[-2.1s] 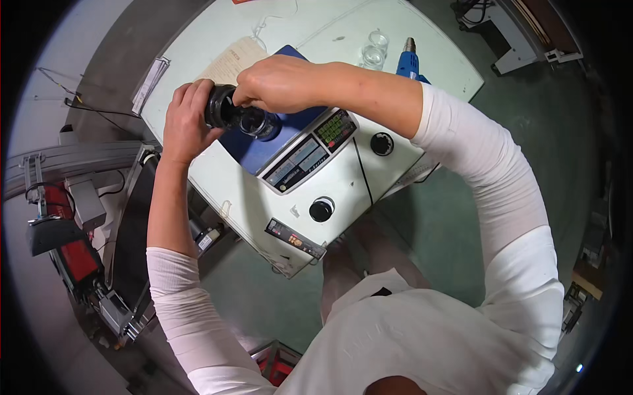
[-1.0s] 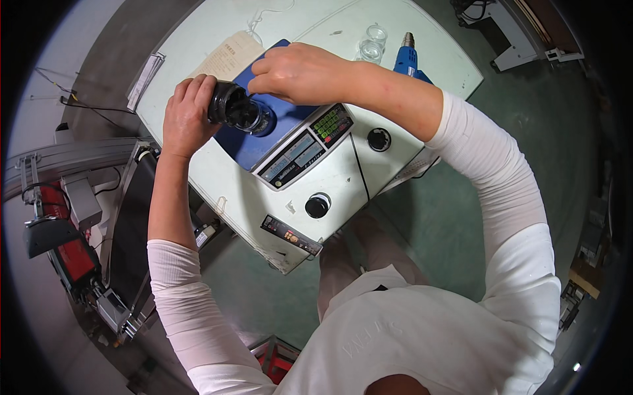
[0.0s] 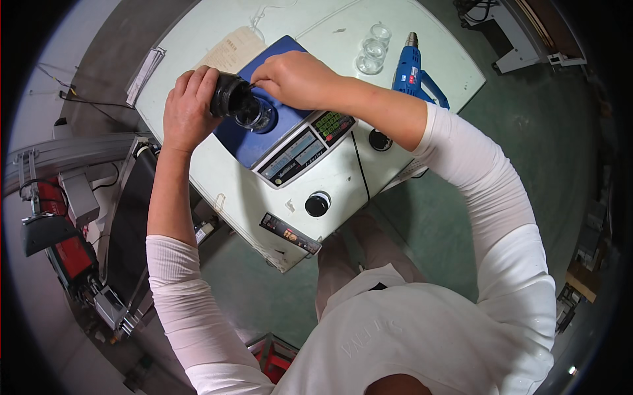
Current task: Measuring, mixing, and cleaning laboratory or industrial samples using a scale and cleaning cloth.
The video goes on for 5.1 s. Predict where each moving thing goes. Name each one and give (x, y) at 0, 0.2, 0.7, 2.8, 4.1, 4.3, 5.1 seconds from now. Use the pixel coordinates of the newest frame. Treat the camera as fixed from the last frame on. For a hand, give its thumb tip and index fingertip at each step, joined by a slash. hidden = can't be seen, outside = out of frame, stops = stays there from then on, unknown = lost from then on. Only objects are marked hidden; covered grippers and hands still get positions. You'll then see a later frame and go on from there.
dark glass jar of black paste: (228, 95) (227, 94) (227, 94) (214, 106) (206, 114) stops
metal spoon: (248, 90) (252, 90) (257, 95) (256, 102) stops
left hand: (215, 104)/(218, 70) (215, 106)/(216, 67) (213, 103)/(216, 67) (206, 119)/(203, 78) (203, 129)/(189, 91) unknown
right hand: (263, 86)/(257, 81) (266, 86)/(260, 84) (280, 92)/(272, 89) (289, 101)/(278, 95) (291, 106)/(288, 105) (291, 105)/(278, 101) (289, 107)/(281, 102)

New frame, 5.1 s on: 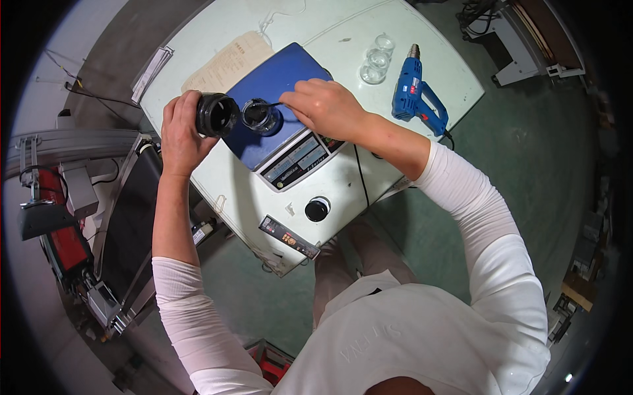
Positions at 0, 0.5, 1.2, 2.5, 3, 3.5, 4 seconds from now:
dark glass jar of black paste: (216, 116) (208, 127) (211, 154) (275, 332) (272, 309) (321, 300) (385, 276)
metal spoon: (267, 106) (269, 100) (241, 111) (281, 344) (280, 326) (341, 305) (381, 261)
left hand: (212, 130)/(200, 90) (216, 137)/(195, 107) (241, 160)/(196, 132) (301, 296)/(254, 288) (297, 295)/(259, 271) (335, 299)/(317, 269) (383, 280)/(369, 252)
right hand: (296, 110)/(289, 104) (292, 94)/(285, 90) (279, 100)/(271, 97) (323, 338)/(317, 339) (296, 325)/(291, 323) (354, 308)/(356, 300) (424, 273)/(426, 261)

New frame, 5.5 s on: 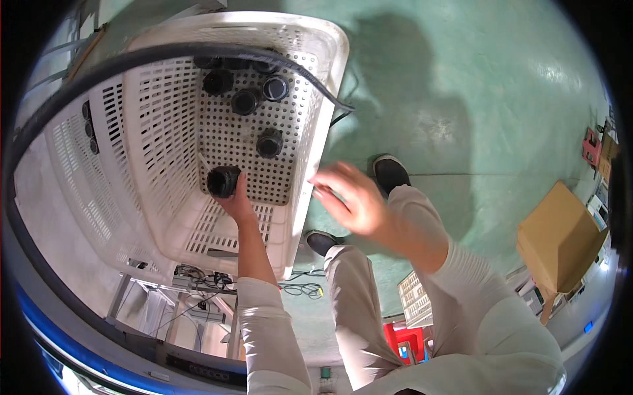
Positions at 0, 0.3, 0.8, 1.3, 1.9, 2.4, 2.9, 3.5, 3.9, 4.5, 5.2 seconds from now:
dark glass jar of black paste: (224, 182) (228, 169) (237, 162) stops
dark glass jar of black paste: (269, 143) (269, 143) (269, 143) (267, 145) (265, 178) hidden hidden hidden hidden hidden hidden
black jar lid: (268, 145) (268, 145) (268, 145) (267, 146) (264, 180) (294, 366) hidden hidden hidden hidden hidden
left hand: (240, 175)/(215, 177) (245, 163)/(221, 165) (254, 165)/(230, 167) (290, 159)/(258, 148) (284, 181)/(248, 168) outside/(240, 393) unknown
right hand: (318, 193)/(315, 180) (261, 141)/(256, 130) (260, 139)/(254, 129) (289, 150)/(289, 147) (291, 161)/(278, 142) (327, 391)/outside unknown

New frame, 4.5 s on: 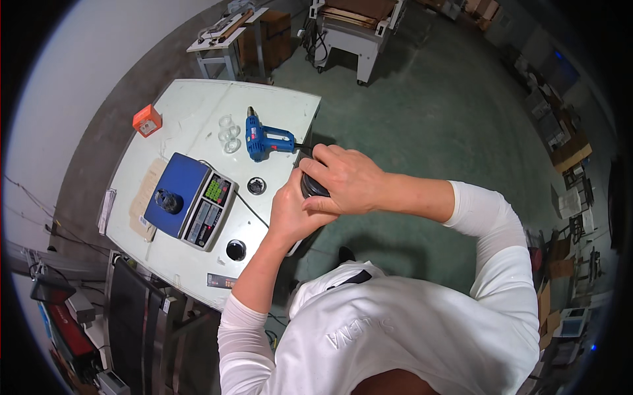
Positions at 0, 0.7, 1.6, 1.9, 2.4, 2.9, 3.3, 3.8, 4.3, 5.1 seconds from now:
metal spoon: hidden hidden hidden hidden hidden hidden hidden hidden (288, 220) (324, 183)
dark glass jar of black paste: (314, 188) (320, 196) (238, 165) (232, 163) (264, 153) (313, 163) (305, 203) (298, 217) (302, 200) (319, 159)
black jar lid: (316, 184) (316, 156) (275, 215) (265, 215) (265, 215) (265, 215) (265, 215) (265, 215) (265, 215) hidden
left hand: (336, 212)/(313, 176) (330, 237)/(328, 177) (275, 247)/(235, 232) (268, 250)/(236, 241) (272, 247)/(238, 235) (310, 232)/(279, 223) (307, 246)/(282, 241) (300, 258)/(280, 246) (305, 237)/(283, 231) (318, 227)/(296, 210)
right hand: (312, 209)/(307, 166) (336, 183)/(296, 156) (268, 179)/(269, 190) (261, 176)/(265, 178) (319, 211)/(320, 214) (318, 223)/(318, 222) (296, 223)/(296, 222) (287, 227)/(286, 227) (292, 223)/(291, 224) (340, 182)/(341, 189)

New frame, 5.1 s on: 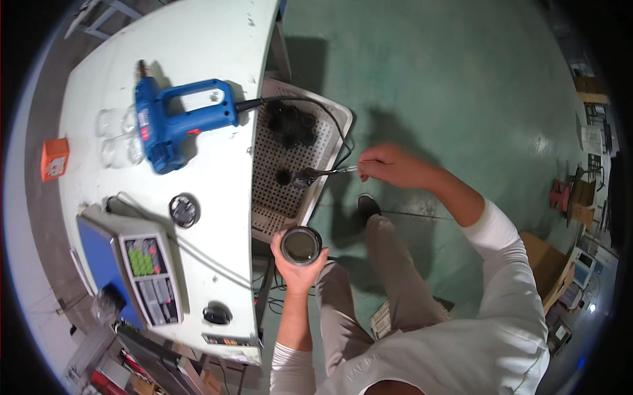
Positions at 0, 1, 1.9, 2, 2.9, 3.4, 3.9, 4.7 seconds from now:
metal spoon: (327, 172) hidden hidden hidden hidden hidden hidden outside
dark glass jar of black paste: (301, 246) outside outside outside outside outside outside outside
left hand: (328, 249)/(283, 229) outside unknown

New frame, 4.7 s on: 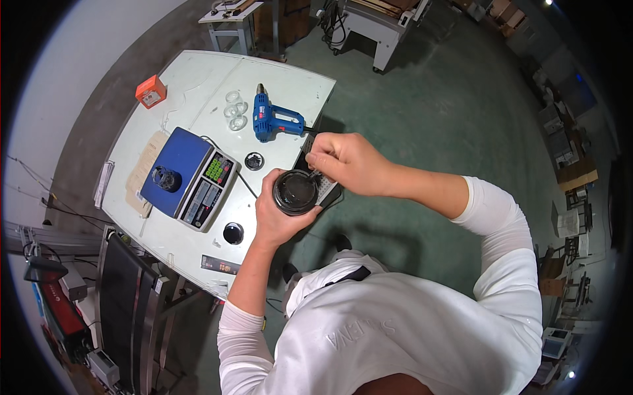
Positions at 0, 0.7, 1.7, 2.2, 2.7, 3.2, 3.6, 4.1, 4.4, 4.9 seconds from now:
metal spoon: (312, 175) (300, 189) (308, 173) (298, 174) (304, 174) (308, 175) (310, 166) (309, 164) (300, 179) (301, 197)
right hand: (310, 162)/(320, 167) (313, 188)/(314, 178) (307, 159)/(316, 164) (305, 161)/(316, 159) (304, 193)/(311, 186) (305, 160)/(315, 167) (307, 144)/(315, 155) (312, 136)/(323, 146) (316, 176)/(319, 169) (322, 209)/(319, 199)

